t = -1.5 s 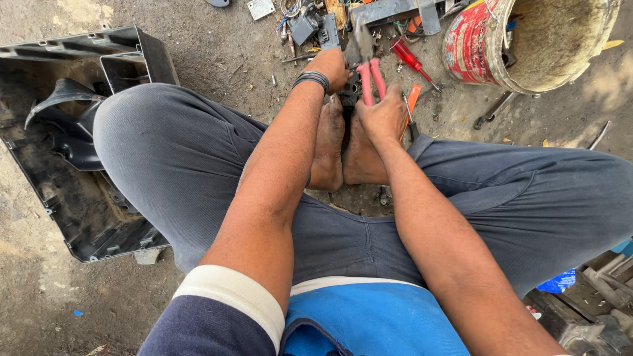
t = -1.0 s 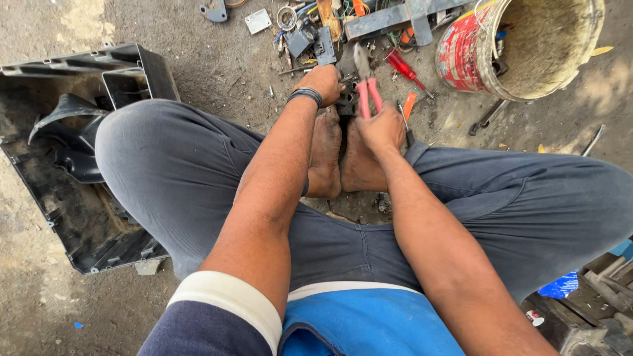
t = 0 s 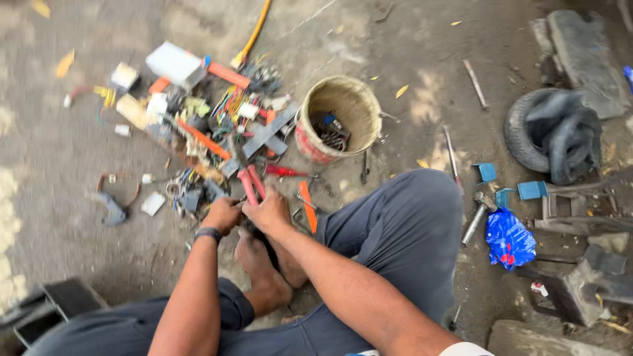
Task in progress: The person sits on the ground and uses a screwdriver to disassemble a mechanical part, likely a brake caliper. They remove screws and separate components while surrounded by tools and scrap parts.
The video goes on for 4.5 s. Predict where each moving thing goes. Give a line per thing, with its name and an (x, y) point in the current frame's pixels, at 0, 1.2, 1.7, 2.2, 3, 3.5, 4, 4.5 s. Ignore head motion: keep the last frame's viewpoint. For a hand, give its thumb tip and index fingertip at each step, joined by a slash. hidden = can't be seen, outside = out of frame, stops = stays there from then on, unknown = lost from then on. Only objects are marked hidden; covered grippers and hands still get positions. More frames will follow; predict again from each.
pliers with pink-red handles: (246, 173) (279, 159) (275, 159) (293, 150) (279, 162) (273, 161) (266, 166) (275, 161)
black brake caliper with pads: (244, 218) (241, 220) (240, 218) (226, 190) (194, 231) (205, 247) (200, 254) (200, 258)
left hand: (245, 203)/(244, 208) (254, 217)/(220, 219) (241, 206)/(222, 213) (221, 168)/(224, 166) (148, 214)/(180, 201) (172, 221)/(207, 210) (168, 214)/(208, 211) (150, 220)/(218, 207)
right hand: (245, 200)/(263, 188) (284, 194)/(296, 178) (287, 192)/(301, 176) (291, 184)/(306, 172) (278, 203)/(287, 191) (274, 203)/(286, 182) (268, 208)/(289, 196) (272, 211)/(278, 191)

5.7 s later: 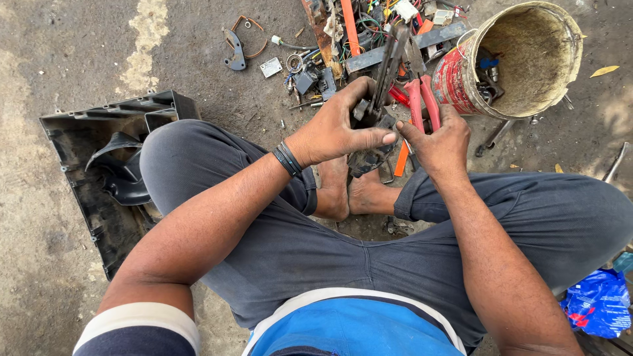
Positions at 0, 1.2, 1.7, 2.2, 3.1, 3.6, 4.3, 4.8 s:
pliers with pink-red handles: (419, 85) (353, 88) stops
black brake caliper with pads: (371, 136) (361, 146) (368, 144) (362, 119) (384, 157) (381, 131) (374, 118) (375, 112)
left hand: (392, 142)/(386, 99) (361, 93)/(370, 108) (374, 101)/(379, 104) (355, 87)/(361, 84) (397, 154)/(411, 114) (393, 160)/(389, 108) (361, 79)/(388, 86) (348, 53)/(361, 52)
right hand: (397, 127)/(426, 113) (389, 134)/(395, 129) (390, 135)/(395, 129) (444, 96)/(442, 97) (421, 112)/(418, 90) (423, 104)/(427, 98) (504, 86)/(486, 83) (401, 165)/(399, 159)

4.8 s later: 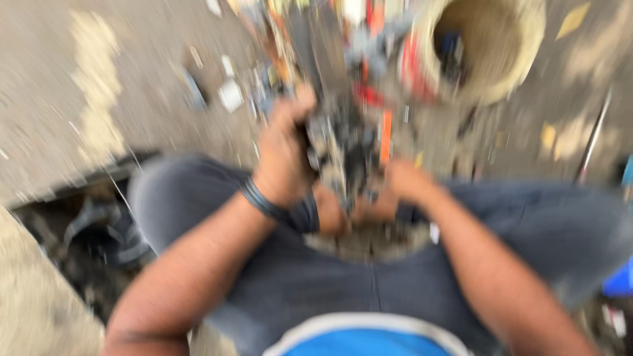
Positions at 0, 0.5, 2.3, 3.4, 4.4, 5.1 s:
black brake caliper with pads: (339, 146) (342, 139) (295, 145) (490, 196) (471, 234) (497, 241)
black-handled socket screwdriver: (383, 162) (378, 161) (359, 148) (490, 186) (459, 211) (474, 210)
left hand: (300, 96)/(313, 90) (318, 87)/(342, 85) (300, 100)/(300, 96) (521, 217)/(505, 180) (461, 286)/(508, 218) (498, 298)/(528, 201)
right hand: (380, 171)/(377, 164) (373, 187)/(375, 173) (375, 150)/(369, 135) (460, 214)/(476, 223) (456, 210)/(460, 201) (481, 198)/(479, 190)

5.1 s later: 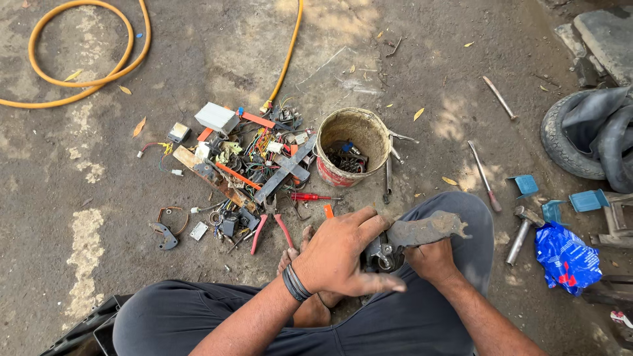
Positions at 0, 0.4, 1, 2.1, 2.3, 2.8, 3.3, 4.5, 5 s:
black brake caliper with pads: (381, 252) (384, 241) (379, 241) (345, 269) (349, 276) (351, 277) (373, 310) (338, 255) (340, 263)
black-handled socket screwdriver: (413, 249) (416, 239) (412, 235) (343, 274) (343, 285) (354, 304) (429, 350) (335, 254) (347, 272)
left hand: (396, 291)/(388, 220) (403, 270)/(387, 215) (400, 258)/(375, 216) (327, 223)/(348, 236) (341, 230)/(360, 246) (346, 230)/(371, 239) (389, 257)/(412, 266) (311, 223)/(312, 207) (311, 224)/(328, 225)
right hand: (403, 236)/(402, 231) (408, 235)/(405, 239) (400, 226)/(408, 237) (376, 319)/(371, 301) (352, 334)/(362, 322) outside outside (369, 295)/(367, 274) (352, 298)/(364, 301)

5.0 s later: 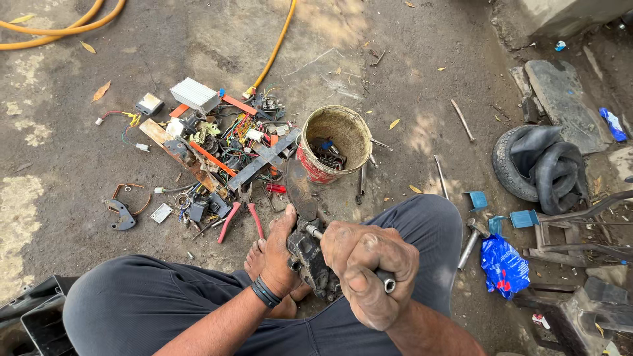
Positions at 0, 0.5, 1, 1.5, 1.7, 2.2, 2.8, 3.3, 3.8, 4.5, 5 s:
black brake caliper with pads: (312, 255) (321, 237) (312, 222) (314, 222) (311, 220) (312, 221) (313, 221) (311, 222) (299, 214) (279, 237) (272, 249)
black-handled socket screwdriver: (346, 254) (382, 208) (369, 203) (370, 207) (371, 208) (367, 206) (367, 206) (367, 208) (375, 203) (368, 207) (364, 208)
left hand: (285, 213)/(303, 216) (311, 217)/(317, 205) (320, 231)/(301, 189) (322, 234)/(304, 189) (314, 222)/(302, 190) (322, 228)/(305, 190) (310, 214)/(305, 197) (307, 214)/(300, 191) (292, 203)/(292, 187) (261, 195)/(316, 211) (264, 202)/(319, 224)
right hand: (356, 278)/(358, 285) (441, 187)/(420, 217) (375, 193)/(364, 203) (379, 192)/(368, 204) (380, 193)/(368, 205) (378, 190)/(366, 200) (380, 190)/(368, 201) (376, 191)/(366, 200) (387, 188)/(377, 199) (382, 192)/(369, 201) (379, 193)/(365, 202)

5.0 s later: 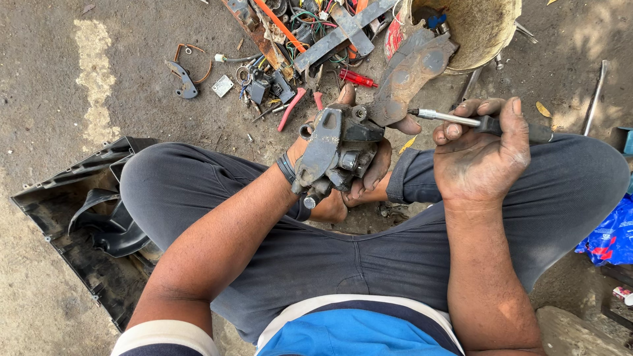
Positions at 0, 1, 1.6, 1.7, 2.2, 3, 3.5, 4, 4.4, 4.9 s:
black brake caliper with pads: (338, 150) (376, 120) (383, 123) (386, 127) (401, 122) (385, 125) (379, 126) (362, 129) (355, 134) (379, 131)
black-handled socket screwdriver: (483, 124) (429, 136) (435, 138) (440, 140) (446, 136) (428, 132) (421, 130) (399, 136) (399, 137) (423, 125)
left hand: (340, 86)/(407, 133) (360, 92)/(376, 68) (374, 107)/(379, 61) (382, 111)/(384, 74) (381, 132)/(400, 50) (390, 110)/(389, 59) (387, 130)/(373, 76) (375, 91)/(366, 65) (369, 93)/(353, 82) (386, 147)/(388, 104)
right hand: (521, 105)/(489, 115) (409, 123)/(400, 112) (419, 121)/(405, 111) (424, 121)/(409, 112) (437, 113)/(415, 121) (418, 113)/(395, 115) (406, 115)/(385, 126) (365, 139)/(369, 123) (368, 142)/(359, 130) (407, 114)/(384, 116)

